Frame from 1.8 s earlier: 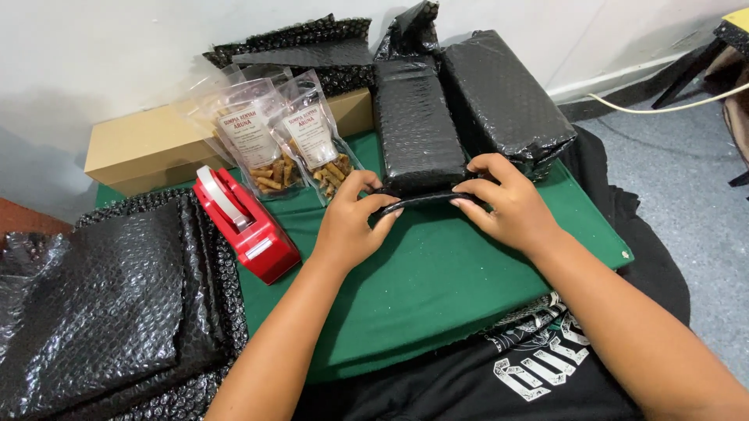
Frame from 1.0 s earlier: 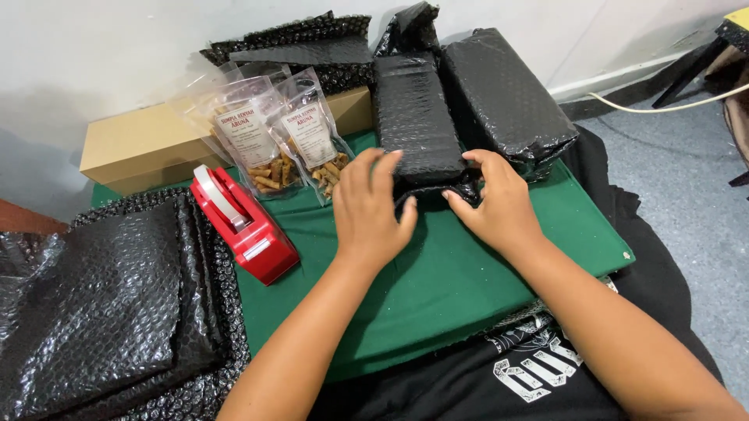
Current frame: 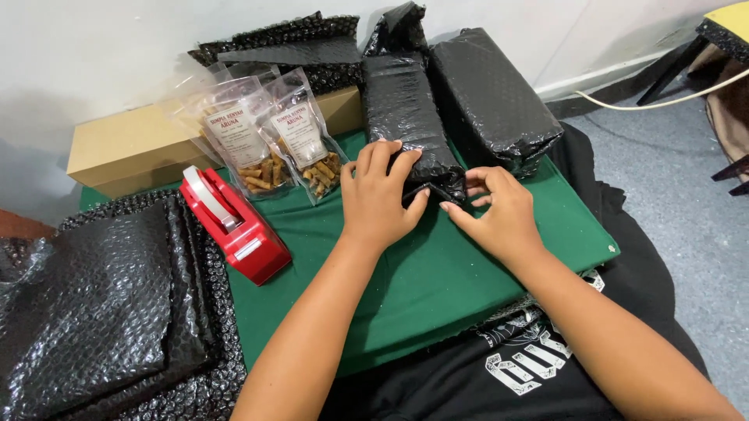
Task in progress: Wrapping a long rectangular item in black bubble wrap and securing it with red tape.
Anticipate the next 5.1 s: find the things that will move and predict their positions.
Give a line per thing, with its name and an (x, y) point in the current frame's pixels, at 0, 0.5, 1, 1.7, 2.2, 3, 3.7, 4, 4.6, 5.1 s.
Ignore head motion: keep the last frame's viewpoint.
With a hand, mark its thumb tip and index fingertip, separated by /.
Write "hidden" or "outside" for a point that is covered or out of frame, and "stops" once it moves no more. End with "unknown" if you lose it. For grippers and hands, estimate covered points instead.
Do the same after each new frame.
left hand: (424, 191)/(416, 158) (421, 191)/(415, 160) (420, 191)/(414, 159) (416, 192)/(413, 159) (414, 186)/(411, 159) (387, 205)/(357, 183) (398, 215)/(368, 191) (364, 229)/(371, 216) (363, 214)/(361, 204) (397, 194)/(390, 176)
right hand: (449, 203)/(468, 176) (442, 198)/(453, 191) (453, 197)/(448, 189) (439, 201)/(458, 162) (422, 194)/(444, 142) (417, 191)/(443, 148) (404, 187)/(428, 145) (430, 221)/(425, 192) (446, 198)/(446, 187) (456, 202)/(462, 189)

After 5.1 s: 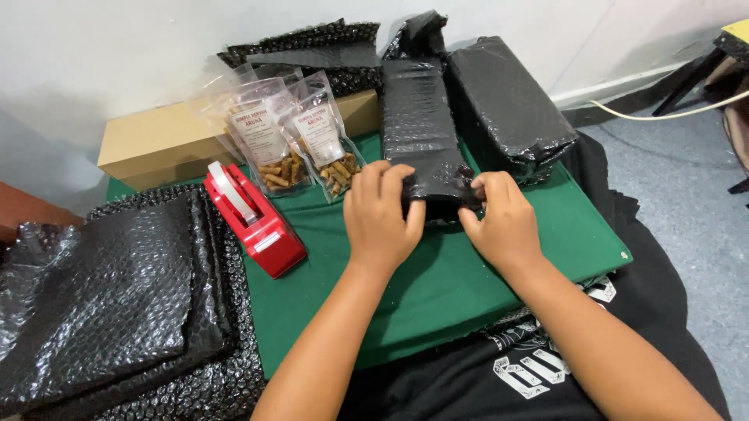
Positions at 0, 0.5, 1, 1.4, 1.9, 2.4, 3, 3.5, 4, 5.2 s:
long box wrapped in black bubble wrap: (419, 120) (416, 121) (413, 123) (417, 124) (421, 123) (421, 121) (419, 119) (418, 115) (418, 118) (409, 97)
left hand: (414, 192)/(408, 175) (402, 205)/(376, 196) (389, 207)/(373, 213) (453, 222)/(430, 211) (446, 200)/(450, 201) (433, 217)/(421, 201) (379, 210)/(380, 185) (393, 198)/(375, 175) (395, 195)/(378, 185) (377, 160)/(347, 141)
right hand: (470, 203)/(476, 190) (451, 203)/(460, 202) (448, 205)/(456, 199) (455, 219)/(459, 195) (482, 207)/(474, 197) (459, 196)/(456, 149) (441, 192)/(443, 145) (439, 194)/(439, 145) (434, 189)/(440, 150) (408, 163)/(427, 112)

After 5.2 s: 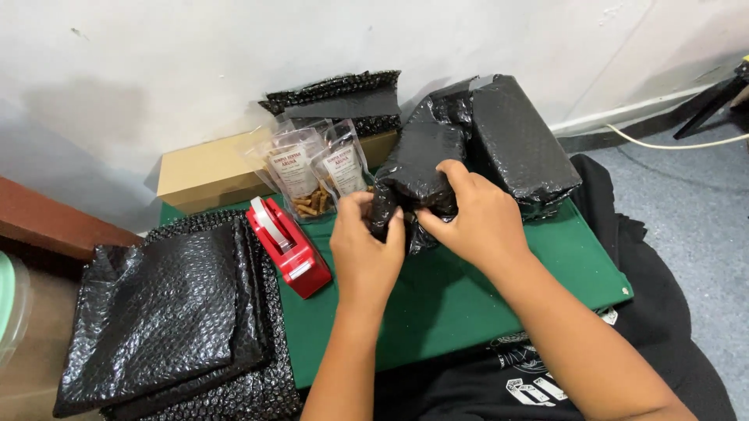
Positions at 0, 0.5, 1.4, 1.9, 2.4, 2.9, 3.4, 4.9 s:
left hand: (396, 214)/(371, 199) (397, 226)/(390, 220) (390, 232)/(411, 210) (386, 243)/(406, 221) (420, 222)/(399, 193) (428, 213)/(417, 164) (423, 204)/(420, 161) (421, 172)/(425, 158)
right hand: (422, 213)/(439, 171) (413, 209)/(432, 173) (433, 220)/(441, 173) (432, 213)/(444, 169) (433, 207)/(445, 169) (441, 206)/(443, 161) (447, 203)/(448, 158) (442, 196)/(444, 160)

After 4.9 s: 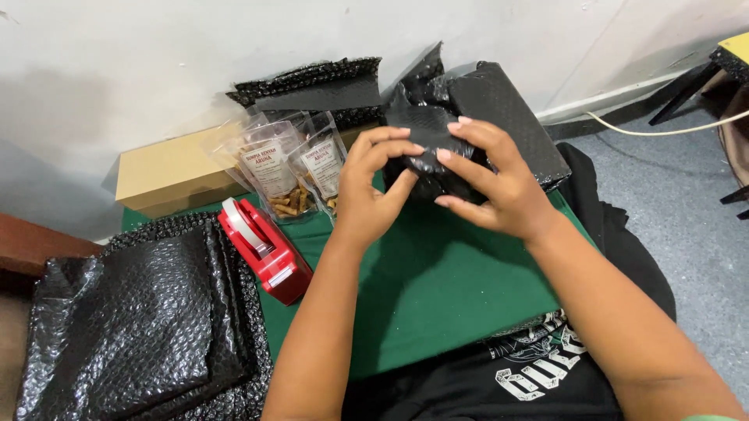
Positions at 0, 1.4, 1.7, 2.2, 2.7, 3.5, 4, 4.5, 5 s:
long box wrapped in black bubble wrap: (424, 145) (436, 159) (436, 156) (436, 157) (440, 153) (446, 155) (436, 157) (446, 168) (446, 190)
left hand: (413, 167)/(418, 152) (458, 198)/(432, 126) (453, 192)/(435, 138) (451, 194)/(436, 145) (450, 184)/(412, 137) (442, 189)/(428, 168) (431, 159)/(410, 137) (441, 168)/(425, 154) (432, 182)/(425, 167)
right hand: (436, 193)/(439, 154) (467, 135)/(453, 124) (464, 138)/(453, 139) (461, 129)/(454, 110) (460, 105)/(454, 86) (453, 174)/(446, 133) (451, 148)/(451, 148) (459, 158)/(469, 168) (448, 180)/(464, 121)

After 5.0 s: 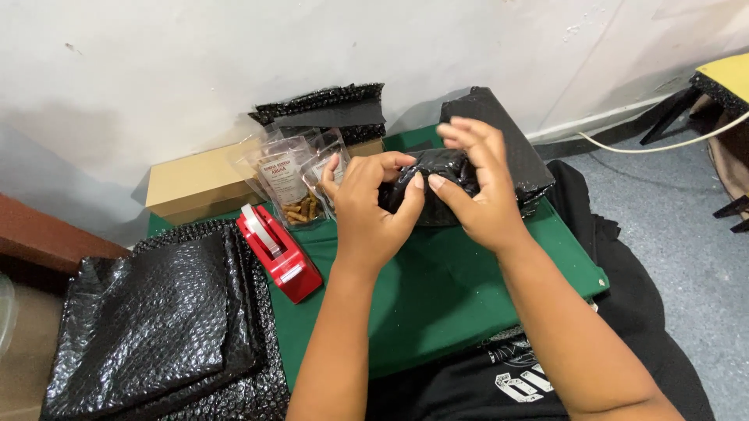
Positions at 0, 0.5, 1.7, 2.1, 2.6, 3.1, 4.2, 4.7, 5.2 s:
long box wrapped in black bubble wrap: (429, 184) (417, 167) stops
left hand: (417, 176)/(411, 164) (415, 215)/(409, 209) (402, 238)/(391, 240) (401, 232)/(391, 235) (402, 231)/(389, 210) (403, 228)/(400, 210) (407, 245)/(398, 234) (409, 237)/(395, 246) (408, 231)/(393, 239)
right hand: (431, 177)/(442, 129) (425, 215)/(434, 198) (417, 227)/(408, 211) (407, 254)/(409, 208) (413, 230)/(408, 209) (416, 228)/(414, 204) (415, 227)/(420, 206) (413, 226)/(420, 207) (415, 256)/(416, 205)

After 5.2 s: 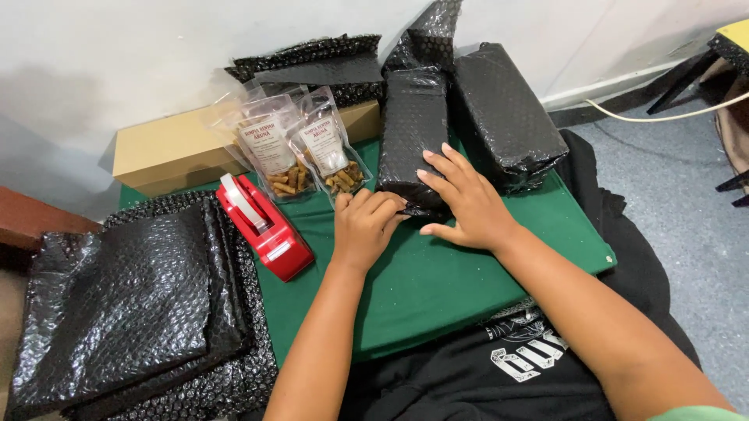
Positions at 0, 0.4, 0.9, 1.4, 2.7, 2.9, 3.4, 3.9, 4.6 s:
long box wrapped in black bubble wrap: (415, 131) (413, 130) (416, 131) (415, 129) (418, 116) stops
left hand: (410, 204)/(393, 213) (409, 209)/(394, 201) (408, 198)/(403, 176) (408, 195)/(403, 176) (429, 164)/(400, 108) (416, 147)/(405, 118) (419, 152)/(406, 125) (419, 157)/(410, 133) (414, 162)/(405, 141)
right hand: (417, 231)/(419, 175) (419, 205)/(418, 175) (422, 200)/(420, 177) (417, 211)/(420, 171) (435, 147)/(432, 117) (442, 139)/(434, 111) (442, 149)/(439, 118) (450, 160)/(441, 149) (431, 164)/(431, 143)

